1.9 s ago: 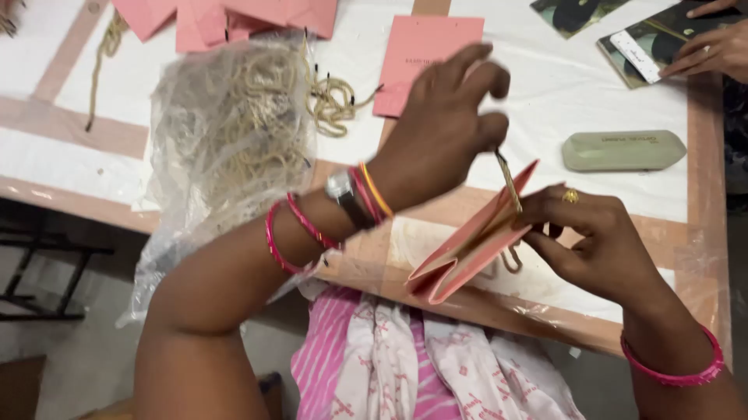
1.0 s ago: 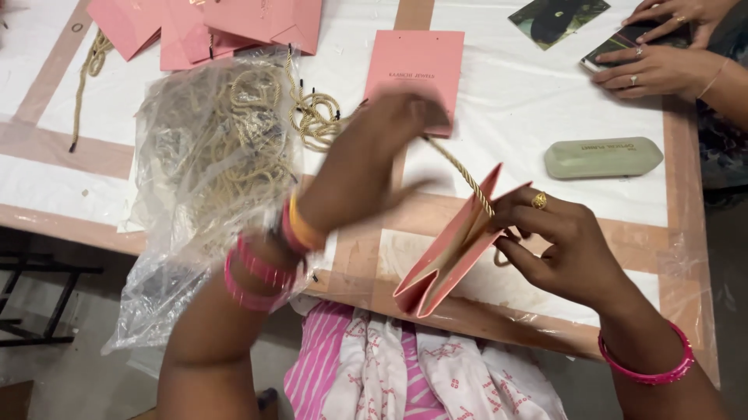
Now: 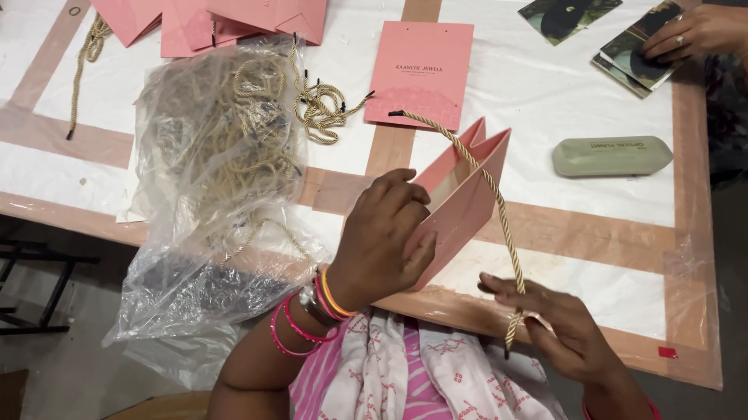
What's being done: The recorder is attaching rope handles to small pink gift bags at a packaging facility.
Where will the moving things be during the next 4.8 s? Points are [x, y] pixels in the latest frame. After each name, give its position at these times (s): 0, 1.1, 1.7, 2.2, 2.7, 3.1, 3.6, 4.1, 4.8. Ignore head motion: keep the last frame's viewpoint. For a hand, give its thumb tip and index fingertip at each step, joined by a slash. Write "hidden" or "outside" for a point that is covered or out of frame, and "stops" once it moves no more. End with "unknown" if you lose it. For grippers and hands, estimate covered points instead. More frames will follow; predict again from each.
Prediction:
small pink gift bag: [458, 201] [466, 196] [465, 197] [469, 191] [468, 189] [470, 189] [475, 192] [475, 191] [468, 197]
left hand: [431, 231]/[423, 210] [456, 255]/[454, 235] [454, 261]/[456, 235] [456, 261]/[458, 239] [456, 263]/[460, 235] [455, 263]/[461, 233] [466, 281]/[472, 241] [471, 275]/[471, 236] [459, 279]/[468, 240]
right hand: [528, 320]/[500, 299] [472, 253]/[477, 250] [475, 256]/[478, 247] [473, 255]/[476, 249] [475, 253]/[474, 251] [466, 246]/[467, 247] [477, 254]/[479, 252] [477, 254]/[473, 250] [473, 258]/[475, 265]

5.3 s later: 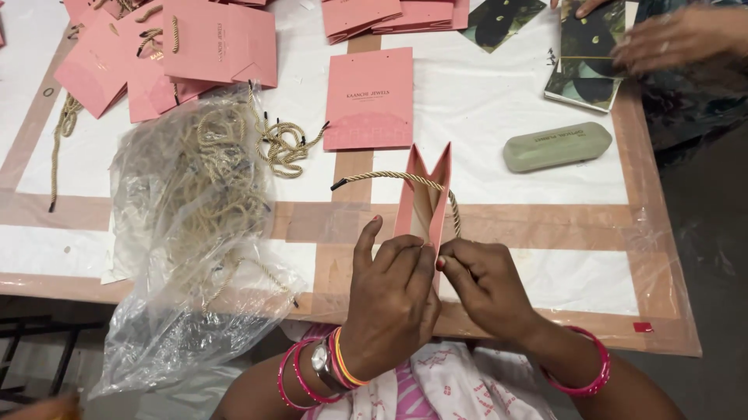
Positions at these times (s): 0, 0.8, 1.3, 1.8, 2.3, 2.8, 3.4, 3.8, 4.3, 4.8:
small pink gift bag: [423, 208] [418, 213] [429, 223] [439, 214] [454, 216] [449, 225] [472, 225] [463, 231] [473, 230] [449, 246]
gold rope handle: [437, 187] [439, 191] [448, 194] [460, 190] [472, 195] [472, 193] [508, 199] [495, 200] [504, 204] [456, 220]
left hand: [430, 291]/[431, 248] [433, 296]/[425, 252] [410, 280]/[427, 253] [426, 251]/[431, 240] [429, 251]/[437, 245] [437, 254]/[431, 246] [382, 185]/[383, 183] [428, 235]/[434, 224] [417, 217]/[417, 211] [451, 182]/[462, 162]
right hand: [443, 260]/[441, 266] [441, 262]/[439, 258] [437, 264]/[443, 253] [438, 264]/[427, 239] [446, 291]/[431, 256] [458, 279]/[442, 258] [484, 274]/[473, 256] [478, 283]/[466, 252] [483, 276]/[468, 266] [489, 234]/[477, 194]

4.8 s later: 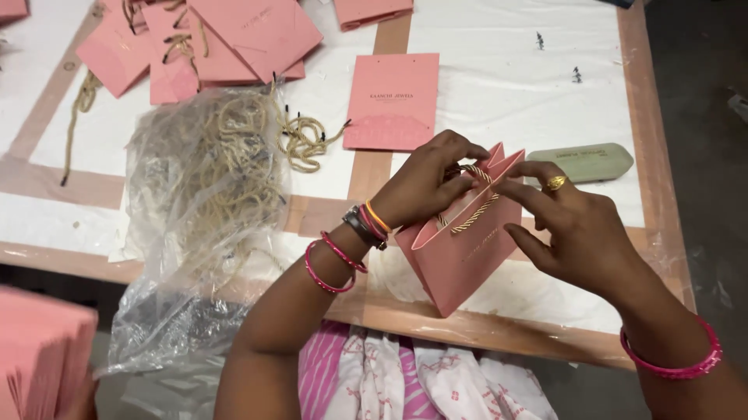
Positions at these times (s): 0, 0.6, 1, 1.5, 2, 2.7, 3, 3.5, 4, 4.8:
small pink gift bag: [465, 239] [467, 251] [477, 305] [427, 225] [430, 213] [399, 200] [399, 200] [415, 206] [414, 214] [386, 178]
gold rope handle: [475, 213] [485, 257] [460, 249] [403, 159] [374, 174] [374, 174] [374, 174] [339, 176] [351, 160] [382, 116]
gold rope handle: [309, 146] [309, 146] [309, 146] [310, 138] [310, 134] [419, 244] [418, 265] [418, 269] [458, 222] [466, 267]
left hand: [472, 174]/[484, 154] [474, 193]/[485, 184] [457, 252]/[480, 211] [365, 184]/[362, 182] [341, 136]/[341, 125] [473, 247]/[475, 227] [384, 151]/[383, 133] [397, 168]/[387, 150] [420, 173]/[409, 158] [405, 172]/[409, 155]
right hand: [508, 229]/[499, 187] [498, 255]/[496, 213] [513, 271]/[494, 257] [514, 199]/[512, 185] [460, 256]/[478, 220] [524, 224]/[518, 218] [481, 229]/[471, 231] [476, 237]/[465, 237] [515, 196]/[516, 191] [530, 249]/[542, 247]

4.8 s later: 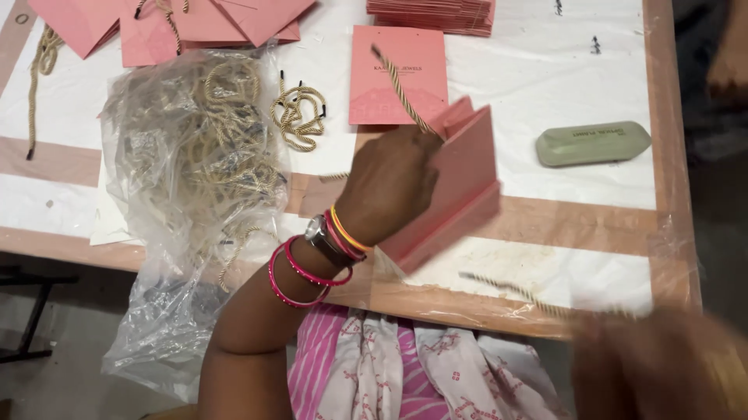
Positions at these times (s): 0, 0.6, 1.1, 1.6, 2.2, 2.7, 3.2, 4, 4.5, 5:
small pink gift bag: [450, 192] [458, 227] [454, 234] [455, 237] [466, 221] [481, 213] [482, 198] [479, 232] [448, 257] [446, 207]
gold rope handle: [409, 107] [467, 135] [468, 154] [469, 154] [472, 160] [472, 160] [476, 154] [471, 161] [463, 154] [358, 177]
gold rope handle: [555, 310] [513, 217] [504, 221] [496, 218] [488, 252] [489, 251] [492, 246] [483, 252] [493, 248] [510, 229]
left hand: [430, 170]/[435, 152] [456, 209]/[477, 182] [448, 213]/[472, 178] [453, 209]/[472, 190] [467, 231]/[472, 216] [470, 229]/[473, 218] [467, 228]/[476, 210] [483, 223]/[475, 215] [467, 204]/[485, 197] [476, 202]/[469, 186]
right hand: [575, 267]/[587, 266] [495, 192]/[501, 192] [487, 199]/[488, 199] [488, 201]/[493, 204] [494, 212]/[487, 226] [493, 212]/[486, 224] [497, 202]/[490, 218] [488, 210]/[486, 213] [483, 209]/[484, 209] [478, 225]/[484, 192]

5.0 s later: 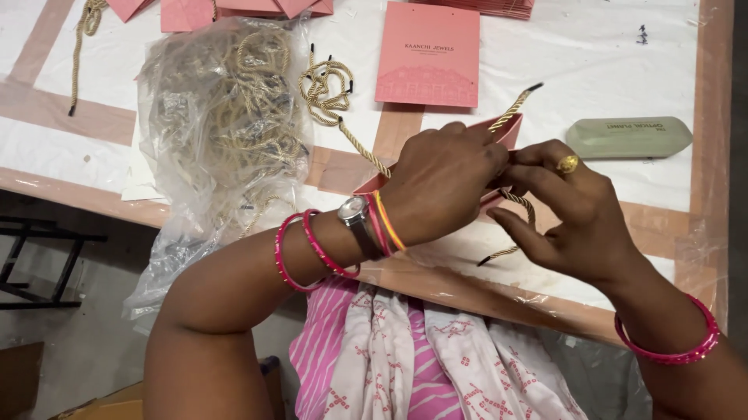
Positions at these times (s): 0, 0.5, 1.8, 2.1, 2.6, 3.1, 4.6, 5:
small pink gift bag: [462, 181] [443, 155] [458, 246] [467, 240] [468, 243] [462, 240] [431, 192] [436, 182]
gold rope handle: [372, 157] [384, 129] [410, 239] [428, 237] [435, 251] [445, 219] [423, 130] [433, 131]
gold rope handle: [527, 216] [507, 219] [535, 265] [546, 249] [509, 210] [485, 199] [462, 166] [469, 165]
left hand: [493, 187]/[487, 170] [493, 180]/[487, 170] [502, 196]/[504, 200] [502, 216]/[512, 195] [484, 178]/[482, 174] [420, 164]/[408, 151] [429, 258]/[428, 213] [434, 247]/[436, 217]
right hand: [493, 210]/[501, 176] [485, 210]/[486, 184] [528, 229]/[517, 213] [537, 231]/[527, 219] [528, 237]/[521, 227] [514, 224]/[504, 215] [458, 232]/[456, 214] [457, 235]/[460, 229]

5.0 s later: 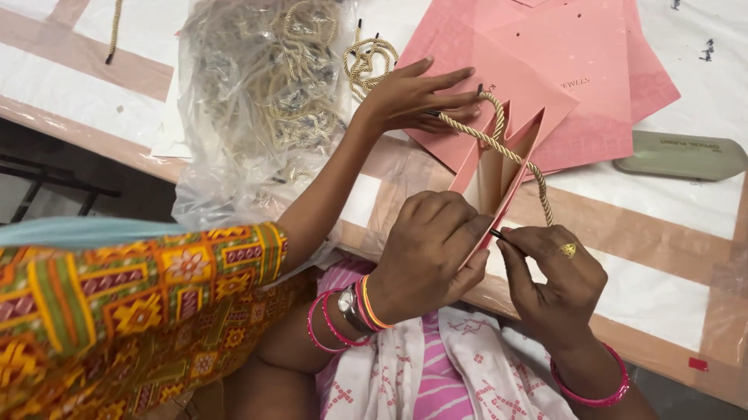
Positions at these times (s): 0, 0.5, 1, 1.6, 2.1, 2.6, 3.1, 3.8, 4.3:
small pink gift bag: [493, 181] [495, 177] [502, 182] [502, 179] [492, 179] [490, 182] [500, 195] [519, 215] [514, 214]
gold rope handle: [498, 126] [500, 123] [504, 132] [503, 128] [495, 129] [492, 131] [513, 138] [509, 183] [517, 166]
gold rope handle: [528, 166] [531, 166] [531, 168] [523, 168] [518, 170] [515, 173] [532, 187] [529, 194] [526, 184]
left hand: [482, 249]/[489, 218] [484, 252]/[492, 215] [489, 262]/[496, 218] [487, 271]/[499, 216] [482, 265]/[494, 214] [479, 265]/[490, 214] [475, 257]/[475, 238] [484, 291]/[479, 276] [488, 294]/[493, 265]
right hand: [504, 238]/[510, 233] [506, 240]/[512, 238] [502, 241]/[509, 243] [505, 243]/[503, 248] [494, 242]/[498, 245] [489, 243]/[486, 244] [484, 257]/[488, 250] [494, 276]/[491, 271] [497, 266]/[487, 265]

